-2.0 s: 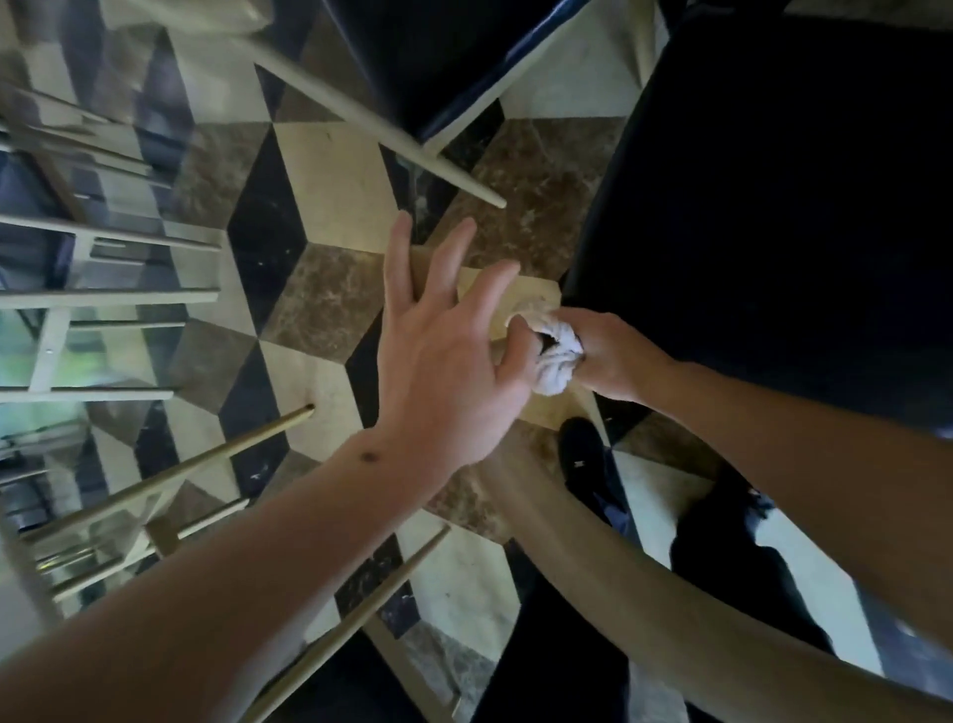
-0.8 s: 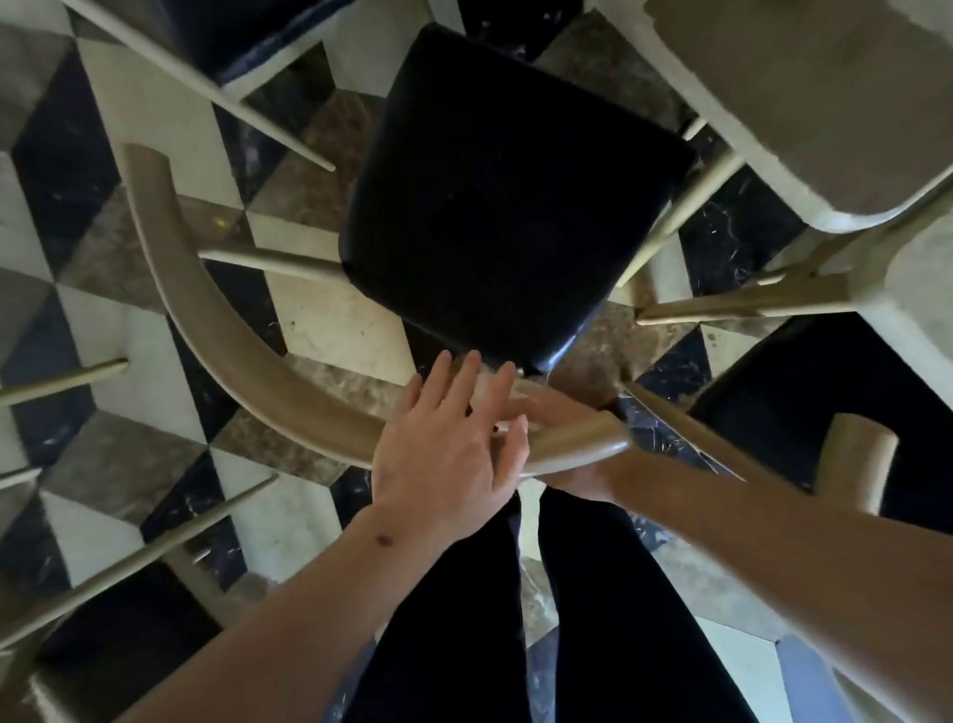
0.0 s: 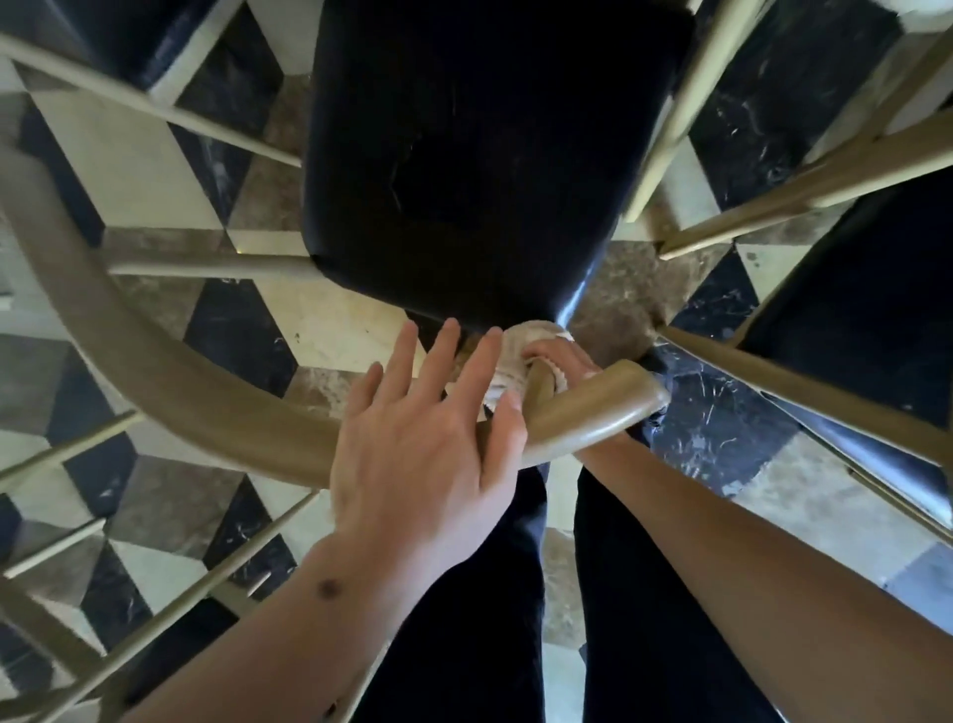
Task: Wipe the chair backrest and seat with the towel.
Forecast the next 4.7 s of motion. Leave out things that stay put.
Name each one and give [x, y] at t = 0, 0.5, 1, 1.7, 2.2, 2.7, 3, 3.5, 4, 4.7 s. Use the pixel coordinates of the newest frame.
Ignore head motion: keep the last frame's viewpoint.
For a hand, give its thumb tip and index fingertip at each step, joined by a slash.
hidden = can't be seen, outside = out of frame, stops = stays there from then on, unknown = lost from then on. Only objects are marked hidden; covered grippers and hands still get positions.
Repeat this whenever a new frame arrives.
small white towel: [521, 358] [520, 358] [567, 340] [489, 113] [407, 191] [582, 63] outside [614, 30] [357, 155] [336, 45]
left hand: [498, 386]/[482, 337] [504, 389]/[487, 344] [529, 395]/[512, 346] [361, 112]/[371, 62] [362, 101]/[375, 64] [366, 112]/[374, 55] [367, 123]/[373, 85] [369, 118]/[374, 57] outside/[350, 1] outside
right hand: [542, 378]/[526, 350] [524, 370]/[522, 356] [601, 329]/[563, 319] [474, 195]/[487, 95] [397, 251]/[381, 181] [525, 92]/[576, 32] [330, 36]/outside [585, 39]/outside [343, 225]/[322, 151] [328, 102]/[308, 8]

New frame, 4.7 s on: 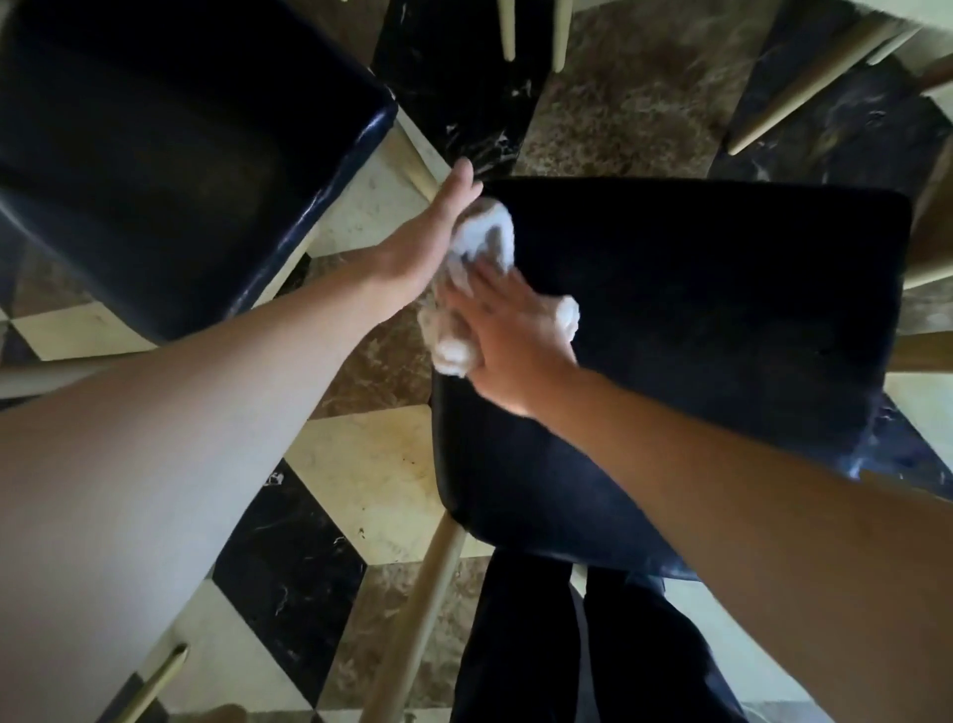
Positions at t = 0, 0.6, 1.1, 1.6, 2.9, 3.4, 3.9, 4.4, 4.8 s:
small white towel: [479, 291] [617, 528] [658, 381] [771, 402] [885, 312] [699, 507] [653, 234] [568, 513] [717, 322]
left hand: [467, 173]/[488, 189] [565, 344]/[562, 289] [566, 384]/[562, 323] [607, 414]/[562, 319] [736, 505]/[735, 360] [574, 395]/[604, 329] [519, 297]/[494, 274] [553, 298]/[517, 267] [564, 342]/[527, 297]
right hand: [471, 349]/[446, 261] [666, 539]/[609, 534] [690, 445]/[632, 363] [850, 444]/[763, 389] [876, 382]/[879, 301] [757, 540]/[686, 509] [615, 277]/[630, 186] [616, 552]/[544, 514] [781, 359]/[701, 321]

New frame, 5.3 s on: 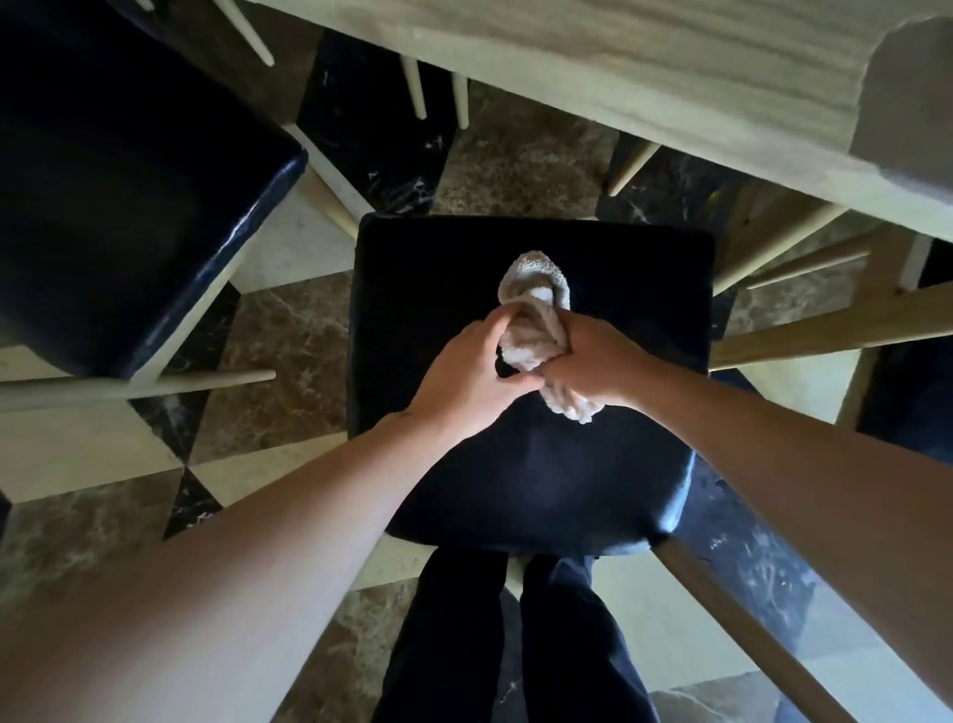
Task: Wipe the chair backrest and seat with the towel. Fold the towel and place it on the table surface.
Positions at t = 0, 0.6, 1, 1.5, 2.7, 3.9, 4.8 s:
small white towel: [536, 328] [559, 378] [546, 359] [544, 331] [535, 395] [501, 393] [516, 352]
left hand: [543, 378]/[526, 315] [541, 397]/[531, 319] [506, 346]/[487, 346] [421, 281]/[436, 295] [557, 326]/[559, 256] [449, 312]/[439, 316] [446, 286]/[453, 257]
right hand: [537, 369]/[517, 325] [557, 387]/[527, 349] [568, 358]/[577, 359] [673, 265]/[659, 283] [634, 286]/[626, 305] [612, 349]/[615, 368] [604, 319]/[633, 286]

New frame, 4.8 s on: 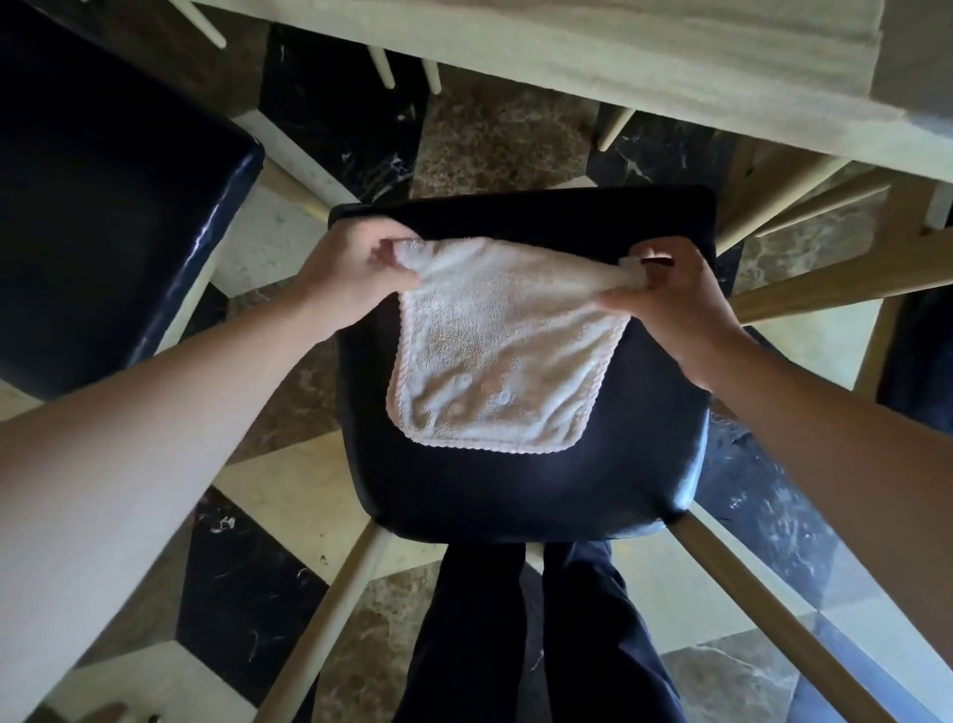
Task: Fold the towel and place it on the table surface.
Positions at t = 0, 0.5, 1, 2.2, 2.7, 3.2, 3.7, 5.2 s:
small white towel: [503, 343] [498, 399] [485, 405] [558, 419] [560, 415] [632, 299] [510, 423] [643, 359]
left hand: [421, 279]/[425, 248] [383, 412]/[394, 424] [418, 364]/[391, 332] [530, 374]/[534, 334] [435, 369]/[424, 309] [432, 381]/[421, 321] [408, 389]/[425, 318] [455, 400]/[442, 327]
right hand: [595, 297]/[624, 257] [602, 446]/[582, 440] [558, 381]/[564, 355] [583, 400]/[594, 416] [504, 491]/[518, 384] [623, 341]/[611, 262] [507, 466]/[450, 431] [628, 405]/[586, 347]

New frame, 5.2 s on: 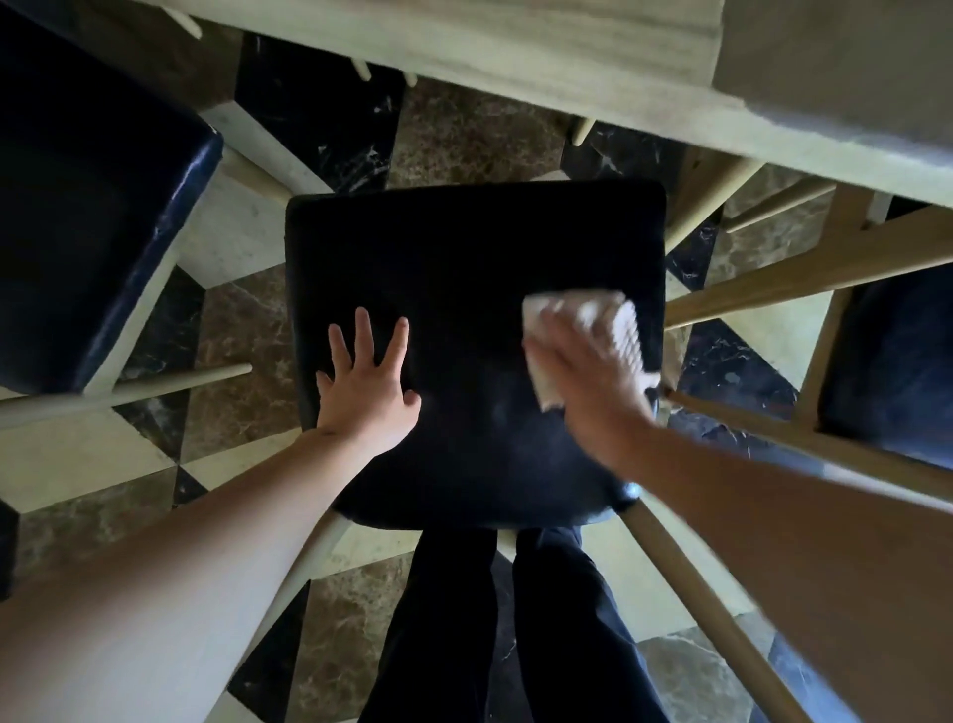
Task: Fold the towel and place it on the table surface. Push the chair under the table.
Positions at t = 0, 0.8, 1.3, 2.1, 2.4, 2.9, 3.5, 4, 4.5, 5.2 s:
small white towel: [584, 346] [491, 463] outside hidden outside outside outside outside stops
wooden chair with black seat: [82, 209] [82, 209] [82, 209] [82, 209] [82, 209] [82, 209] [82, 209] [82, 209] [82, 209] [69, 179]
left hand: [411, 388]/[397, 315] [431, 432]/[432, 381] unknown
right hand: [579, 393]/[538, 335] [492, 478]/[453, 399] outside unknown

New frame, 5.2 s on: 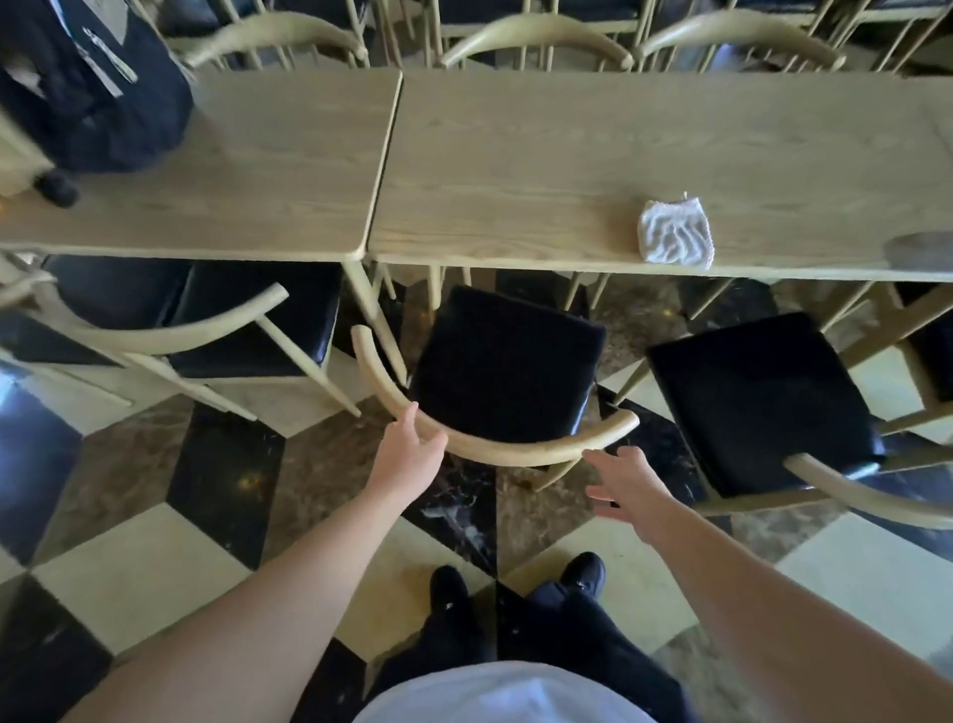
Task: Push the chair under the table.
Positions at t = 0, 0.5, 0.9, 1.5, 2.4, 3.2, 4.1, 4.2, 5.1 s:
wooden chair with black seat: [506, 370] [512, 370] [508, 371] [509, 374] [509, 373] [533, 362] [535, 344] stops
left hand: [440, 428]/[413, 395] [391, 384]/[372, 382] [360, 347]/[368, 373] [393, 332]/[384, 364] [406, 371]/[389, 371] [457, 364]/[437, 367] [463, 323]/[445, 327] [462, 315]/[446, 320] [459, 318]/[448, 318]
right hand: [586, 449]/[612, 444] [583, 427]/[596, 447] [576, 424]/[579, 437] [575, 423]/[577, 445] [586, 425]/[598, 440] [639, 374]/[650, 382] [638, 329]/[652, 342] [636, 323]/[648, 335] [634, 318]/[643, 327]

